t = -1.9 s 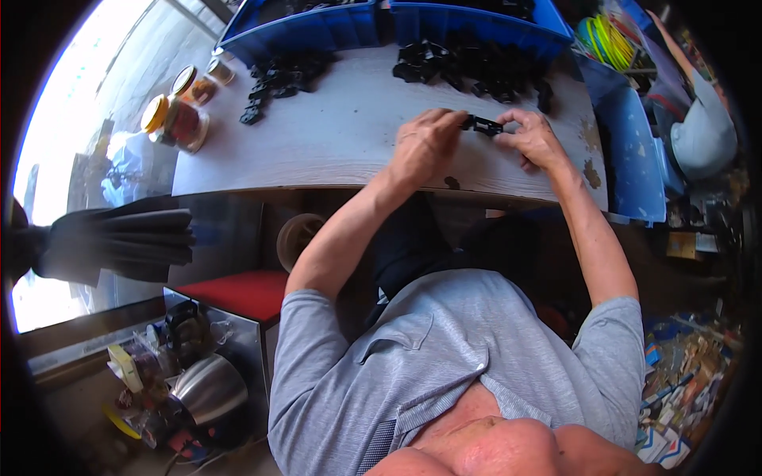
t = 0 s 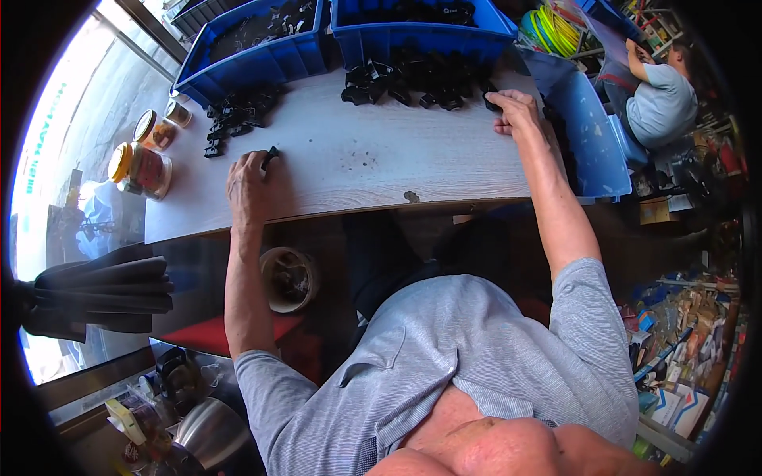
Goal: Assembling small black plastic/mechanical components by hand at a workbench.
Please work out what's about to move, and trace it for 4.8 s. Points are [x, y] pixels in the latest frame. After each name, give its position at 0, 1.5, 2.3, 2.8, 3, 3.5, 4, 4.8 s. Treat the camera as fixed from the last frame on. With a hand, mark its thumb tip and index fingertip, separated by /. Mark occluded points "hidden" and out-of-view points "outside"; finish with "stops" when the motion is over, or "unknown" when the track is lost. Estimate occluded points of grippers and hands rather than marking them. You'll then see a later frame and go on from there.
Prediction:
black plastic housing: [492, 102] [416, 133] [414, 141] [416, 145] [441, 136] hidden hidden hidden
small black plastic insert: [270, 156] [407, 123] hidden hidden hidden hidden hidden hidden
black plastic housing: hidden [494, 108] [494, 108] [494, 108] [494, 108] [494, 108] [490, 101] [431, 148]
small black plastic insert: hidden hidden hidden hidden hidden [270, 143] [280, 130] [432, 137]
left hand: [273, 158]/[264, 153] [402, 129]/[404, 120] [400, 165]/[409, 137] [381, 164]/[390, 138] [242, 155]/[242, 128] [263, 154]/[264, 138] [276, 132]/[273, 127] [422, 145]/[431, 131]
right hand: [487, 93]/[494, 97] [413, 140]/[413, 139] [413, 151]/[409, 137] [413, 155]/[413, 141] [443, 146]/[451, 135] [516, 107]/[523, 112] [489, 107]/[499, 108] [440, 158]/[439, 145]

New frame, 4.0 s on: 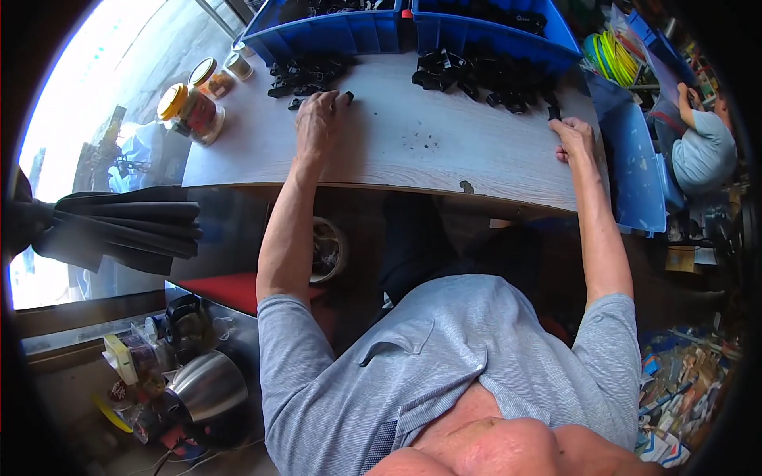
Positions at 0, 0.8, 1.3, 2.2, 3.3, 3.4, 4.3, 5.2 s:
black plastic housing: [554, 113] [497, 143] [499, 144] [520, 143] hidden hidden hidden hidden
small black plastic insert: [345, 99] [495, 134] hidden hidden hidden hidden hidden hidden
black plastic housing: hidden hidden hidden hidden [552, 97] [552, 97] [519, 139] [514, 150]
small black plastic insert: hidden [299, 103] [299, 103] [299, 103] [379, 118] [381, 118] [493, 127] hidden
left hand: [341, 99]/[338, 95] [484, 140]/[495, 129] [486, 153]/[500, 139] [343, 105]/[353, 83] [366, 114]/[361, 100] [369, 116]/[367, 101] [480, 133]/[486, 118] [482, 149]/[500, 132]
right hand: [549, 119]/[557, 123] [497, 157]/[498, 145] [501, 157]/[498, 145] [517, 150]/[524, 144] [553, 102]/[554, 104] [554, 105]/[555, 107] [526, 152]/[530, 143] [518, 158]/[518, 148]

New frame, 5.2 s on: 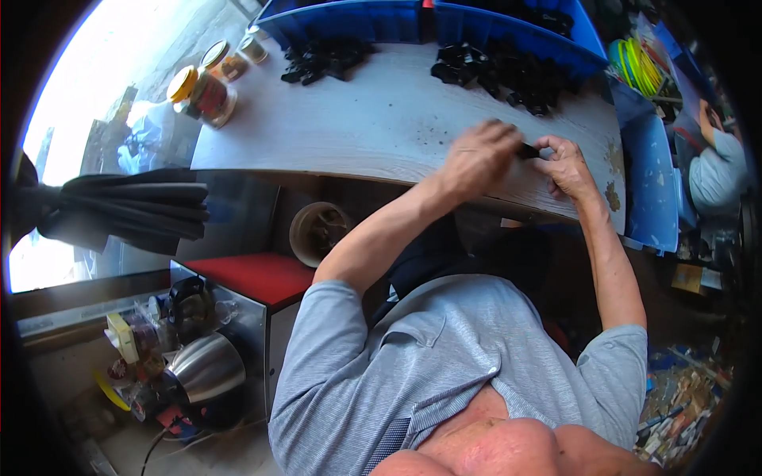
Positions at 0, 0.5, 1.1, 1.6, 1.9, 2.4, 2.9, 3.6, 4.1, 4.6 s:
black plastic housing: [529, 151] [611, 138] hidden hidden hidden hidden hidden hidden hidden hidden
black plastic housing: hidden hidden hidden hidden [547, 100] [544, 134] [534, 144] [533, 143] hidden hidden
small black plastic insert: hidden hidden [367, 94] [356, 89] [370, 94] [448, 127] [528, 139] hidden hidden hidden
small black plastic insert: hidden [363, 72] [363, 72] [363, 72] [363, 72] [363, 72] [363, 72] [363, 72] [377, 74] [390, 72]
left hand: [496, 148]/[515, 131] [319, 88]/[320, 74] [364, 102]/[365, 87] [346, 89]/[345, 86] [362, 101]/[363, 87] [438, 136]/[443, 119] [516, 137]/[527, 126] [472, 119]/[488, 102] [366, 82]/[363, 71] [385, 79]/[382, 70]
right hand: [532, 159]/[533, 148] [608, 135]/[610, 139] [547, 99]/[550, 104] [546, 96]/[549, 103] [545, 95]/[548, 99] [552, 139]/[552, 139] [535, 154]/[536, 143] [540, 154]/[543, 145] [591, 131]/[593, 132] [534, 103]/[538, 114]

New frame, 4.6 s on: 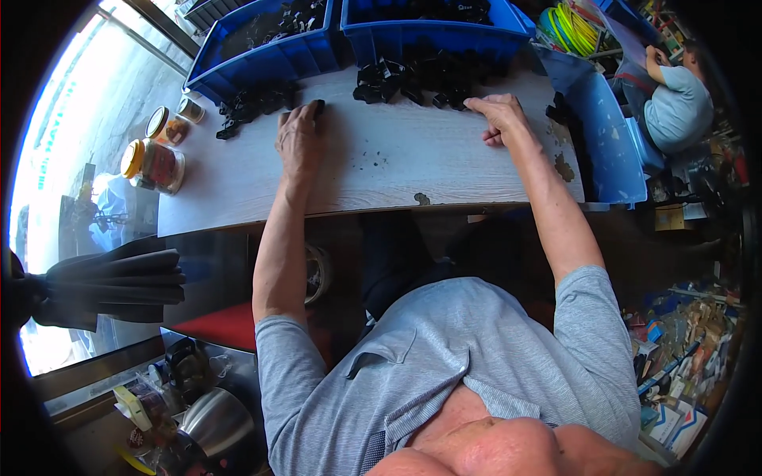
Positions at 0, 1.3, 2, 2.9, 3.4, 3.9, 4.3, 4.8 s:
small black plastic insert: [318, 107] [445, 131] hidden hidden hidden hidden hidden hidden
black plastic housing: [469, 104] [455, 140] [460, 142] [547, 116] stops
small black plastic insert: hidden hidden hidden [312, 106] [324, 106] [339, 115] [399, 123] hidden
black plastic housing: hidden hidden hidden hidden [458, 97] [446, 112] [447, 115] [456, 126]
left hand: [318, 112]/[314, 104] [433, 140]/[437, 121] [442, 154]/[459, 135] [305, 112]/[302, 107] [322, 117]/[319, 105] [337, 123]/[334, 111] [394, 130]/[394, 113] [440, 131]/[454, 116]
right hand: [467, 100]/[474, 109] [457, 149]/[457, 135] [461, 151]/[455, 139] [545, 108]/[547, 110] [450, 107]/[452, 89] [448, 121]/[454, 112] [450, 127]/[455, 114] [453, 136]/[449, 124]

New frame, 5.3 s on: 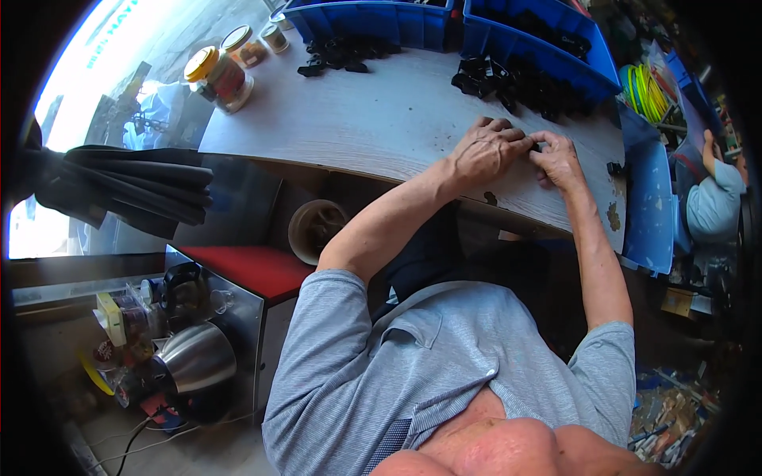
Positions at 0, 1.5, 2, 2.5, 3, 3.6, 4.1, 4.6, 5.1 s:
small black plastic insert: hidden [402, 83] [495, 129] hidden hidden hidden hidden hidden hidden
black plastic housing: hidden [504, 113] [504, 138] [510, 143] [508, 143] hidden hidden hidden hidden
small black plastic insert: hidden hidden hidden hidden hidden [330, 75] [411, 101] [440, 108] [488, 129]
black plastic housing: hidden hidden hidden hidden hidden hidden [555, 114] [540, 132] [528, 144]
left hand: [513, 152]/[534, 137] [401, 87]/[399, 73] [483, 133]/[490, 117] [498, 145]/[511, 135] [411, 91]/[414, 73] [334, 88]/[333, 82] [400, 116]/[404, 99] [434, 117]/[435, 104] [478, 137]/[481, 123]
right hand: [531, 153]/[528, 142] [514, 111]/[517, 113] [514, 144]/[516, 135] [513, 151]/[512, 138] [511, 157]/[515, 146] [599, 150]/[603, 150] [546, 109]/[554, 103] [549, 130]/[552, 139] [534, 146]/[541, 141]

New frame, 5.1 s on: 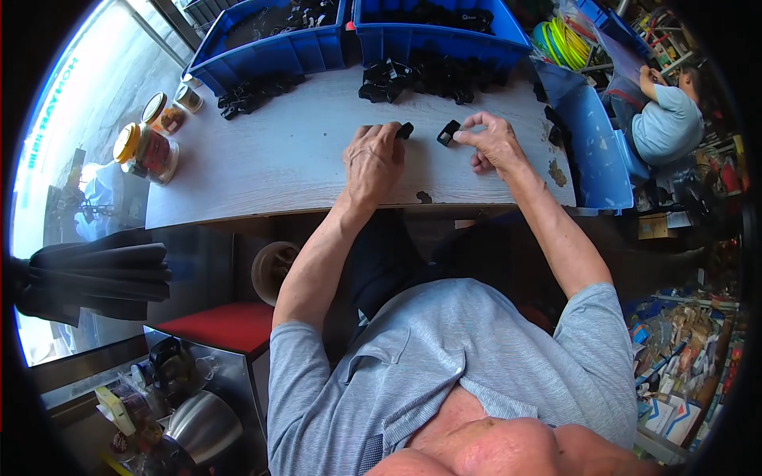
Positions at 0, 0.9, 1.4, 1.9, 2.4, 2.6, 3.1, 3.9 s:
small black plastic insert: hidden hidden hidden hidden [315, 103] [321, 108] [332, 110] [330, 108]
black plastic housing: hidden hidden hidden hidden [464, 101] [469, 105] [461, 115] [454, 115]
left hand: [397, 141]/[397, 126] [442, 144]/[455, 128] [344, 94]/[357, 71] [311, 95]/[314, 85] [302, 100]/[309, 87] [314, 112]/[320, 96] [324, 114]/[321, 111] [320, 109]/[317, 105]
right hand: [455, 131]/[462, 125] [457, 142]/[451, 132] [459, 139]/[465, 130] [533, 112]/[534, 114] [467, 94]/[471, 98] [466, 98]/[471, 103] [471, 120]/[472, 105] [457, 125]/[463, 116]

